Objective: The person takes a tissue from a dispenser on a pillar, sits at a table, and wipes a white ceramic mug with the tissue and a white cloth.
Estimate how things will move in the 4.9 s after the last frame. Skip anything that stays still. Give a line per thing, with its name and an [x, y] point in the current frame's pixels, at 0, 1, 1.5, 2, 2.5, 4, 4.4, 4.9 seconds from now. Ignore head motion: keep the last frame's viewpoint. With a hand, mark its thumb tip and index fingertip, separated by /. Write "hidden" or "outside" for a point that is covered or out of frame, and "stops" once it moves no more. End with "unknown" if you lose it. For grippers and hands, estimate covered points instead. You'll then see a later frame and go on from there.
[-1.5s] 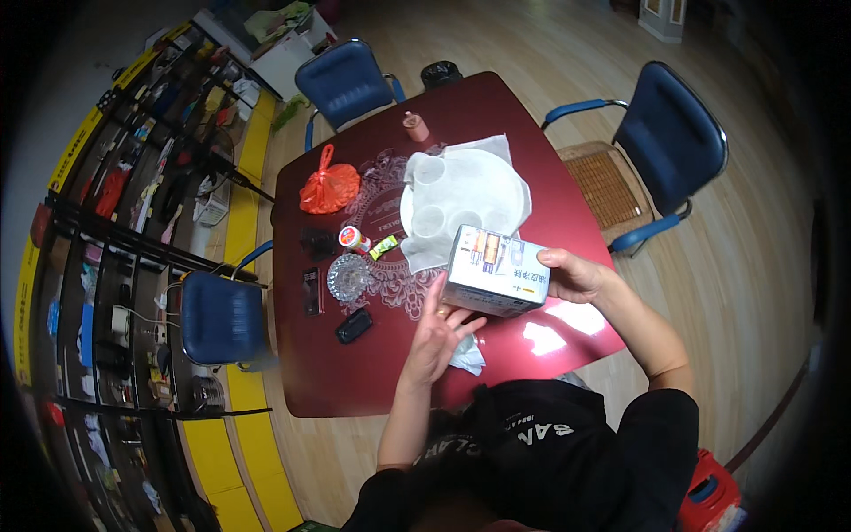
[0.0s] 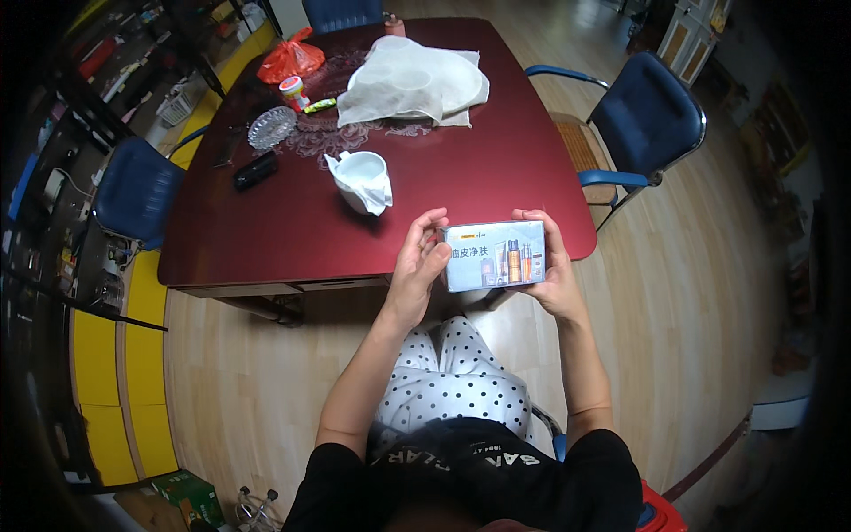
light blue printed box: [495, 255] [503, 251] [499, 213] [498, 215] [487, 181] stops
white ceramic mug: [362, 185] [362, 185] [361, 186] [364, 184] [363, 186] [417, 364] [418, 352] [416, 344]
crumpled white tissue: [363, 181] [363, 181] [365, 182] [367, 181] [366, 181] [432, 365] stops
left hand: [444, 246]/[444, 215] [392, 245]/[353, 223] [380, 217]/[337, 193] [359, 216]/[336, 201] [380, 214]/[339, 189] [399, 356]/[414, 348] [399, 332]/[411, 328] [398, 331]/[402, 317]
right hand: [502, 292]/[523, 215] [510, 282]/[535, 217] [508, 243]/[526, 185] [507, 245]/[528, 187] [521, 242]/[517, 196] [412, 383]/[409, 366] [424, 382]/[408, 370] [413, 365]/[407, 351]

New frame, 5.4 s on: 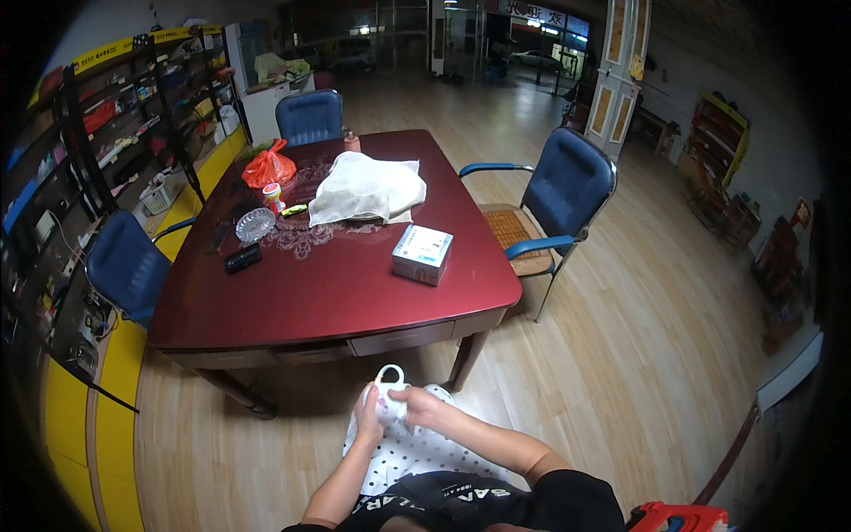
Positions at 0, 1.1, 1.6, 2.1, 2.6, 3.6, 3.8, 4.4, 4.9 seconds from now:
white ceramic mug: [391, 396] [394, 403] [394, 390] [382, 396] [368, 374] [318, 365] [287, 372] [377, 380] [382, 400]
crumpled white tissue: [406, 419] [402, 411] [403, 408] [389, 410] [454, 332] [460, 369] [453, 372] [386, 386] [392, 402]
left hand: [370, 386]/[380, 383] [377, 379]/[398, 386] [379, 371]/[384, 370] [367, 380]/[371, 375] [331, 355]/[366, 354] [297, 358]/[324, 353] [306, 378]/[288, 358] [347, 360]/[367, 358] [368, 383]/[378, 383]
right hand: [387, 392]/[377, 389] [414, 422]/[394, 413] [393, 420]/[380, 400] [375, 417]/[368, 413] [464, 335]/[451, 336] [466, 367]/[461, 358] [455, 373]/[455, 359] [390, 417]/[371, 397] [393, 419]/[387, 408]

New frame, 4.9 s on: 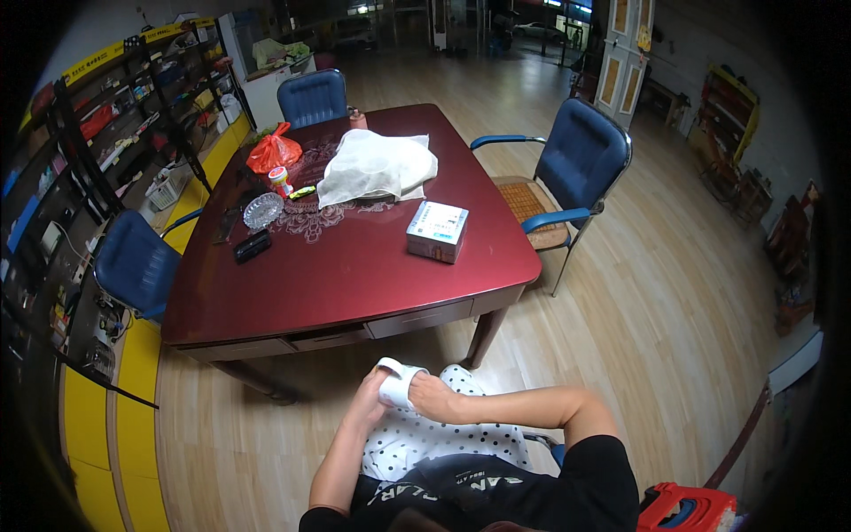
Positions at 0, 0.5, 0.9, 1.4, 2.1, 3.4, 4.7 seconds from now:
crumpled white tissue: [411, 387] [417, 400] [422, 398] [428, 397] hidden hidden hidden
left hand: [386, 367]/[396, 366] [383, 367]/[391, 362] [398, 371]/[402, 366] [399, 374]/[406, 368] [391, 374]/[410, 377] [389, 374]/[412, 378] [393, 374]/[397, 369]
right hand: [413, 403]/[406, 392] [419, 367]/[400, 365] [411, 404]/[396, 391] [403, 384]/[395, 373] [427, 405]/[413, 398] [435, 422]/[417, 404] [406, 422]/[389, 395]

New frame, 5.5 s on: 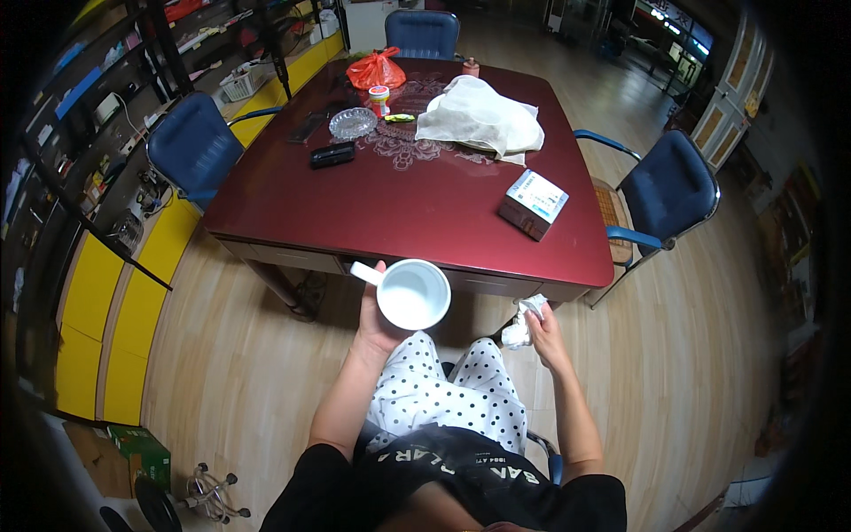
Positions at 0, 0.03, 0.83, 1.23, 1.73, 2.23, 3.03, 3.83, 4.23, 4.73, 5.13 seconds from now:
white ceramic mug: [412, 294] [415, 298] [473, 329] [475, 350] [406, 278] [462, 314] [459, 338] [439, 310] [440, 317] [437, 306] [438, 309]
crumpled white tissue: [524, 322] [523, 322] [473, 371] [501, 344] [534, 311] [473, 372] [460, 376] [547, 303] [454, 309] [540, 282] [464, 316]
left hand: [378, 262]/[416, 264] [379, 265]/[418, 266] [460, 309]/[468, 300] [478, 341]/[483, 326] [369, 246]/[416, 241] [450, 302]/[459, 292] [455, 324]/[459, 316] [409, 280]/[441, 287] [439, 298]/[468, 301] [400, 283]/[436, 284] [424, 294]/[438, 284]
right hand: [524, 315]/[523, 302] [525, 314]/[525, 302] [473, 343]/[474, 326] [462, 366]/[453, 344] [531, 329]/[524, 316] [456, 347]/[445, 320] [460, 358]/[449, 333] [543, 330]/[541, 300] [473, 331]/[460, 298] [530, 306]/[528, 288] [451, 308]/[432, 306]

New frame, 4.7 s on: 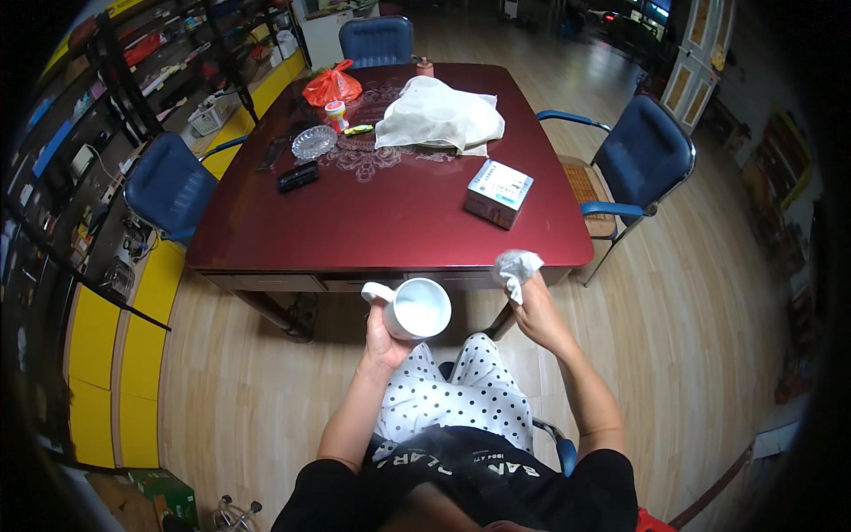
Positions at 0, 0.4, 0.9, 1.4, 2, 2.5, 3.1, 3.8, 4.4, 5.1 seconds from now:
white ceramic mug: [418, 309] [418, 311] [434, 340] [428, 333] [440, 320] [427, 340] [450, 325] [424, 314] [425, 321] [453, 352]
crumpled white tissue: [516, 271] [443, 316] [445, 365] [450, 319] [445, 305] [541, 289] [469, 366] [480, 376] [491, 306] [463, 381]
left hand: [377, 291]/[413, 287] [401, 298]/[415, 286] [419, 314]/[429, 320] [409, 320]/[436, 319] [416, 306]/[444, 300] [403, 303]/[445, 304] [441, 315]/[440, 306] [391, 294]/[416, 294] [388, 292]/[425, 289] [447, 339]/[452, 331]
right hand: [510, 297]/[504, 279] [429, 309]/[412, 309] [447, 372]/[433, 357] [445, 351]/[446, 326] [452, 315]/[457, 303] [563, 278]/[553, 256] [462, 320]/[458, 314] [498, 382]/[485, 375] [489, 331]/[495, 319] [450, 394]/[438, 369]

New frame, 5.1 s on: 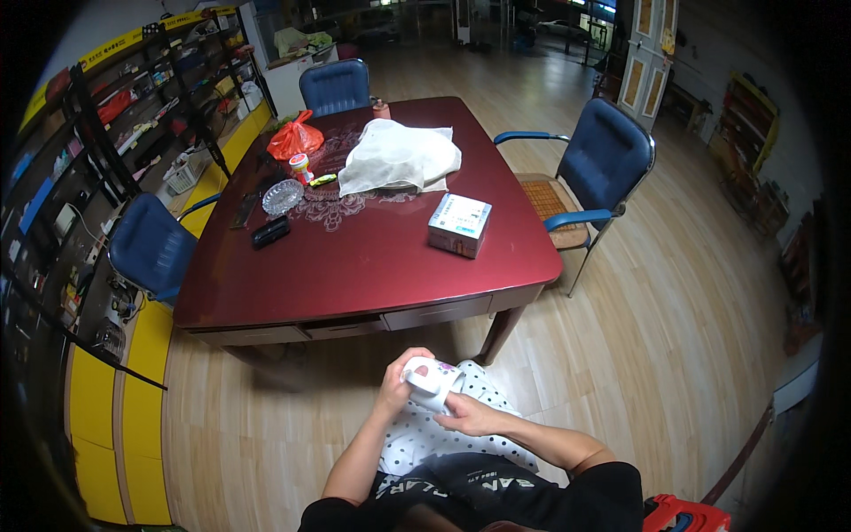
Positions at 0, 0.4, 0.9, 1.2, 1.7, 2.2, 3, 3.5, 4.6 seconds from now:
white ceramic mug: [433, 383] [451, 403] [431, 407] [431, 418] [457, 440] [468, 416] [515, 447] [503, 419] [473, 424]
crumpled white tissue: [448, 408] [470, 428] hidden hidden hidden [484, 448] [497, 455] [505, 459] [487, 446]
left hand: [425, 371]/[430, 363] [446, 398]/[441, 388] [426, 410]/[417, 403] [422, 415]/[416, 409] [448, 419]/[454, 415] [456, 409]/[458, 399] [504, 437]/[505, 417] [482, 409]/[492, 400] [449, 417]/[458, 405]
right hand: [437, 423]/[423, 401] [449, 416]/[441, 401] [456, 422]/[441, 425] [448, 427]/[434, 427] [457, 429]/[450, 427] [474, 425]/[462, 418] [507, 476]/[499, 460] [497, 449]/[488, 426] [480, 458]/[467, 433]

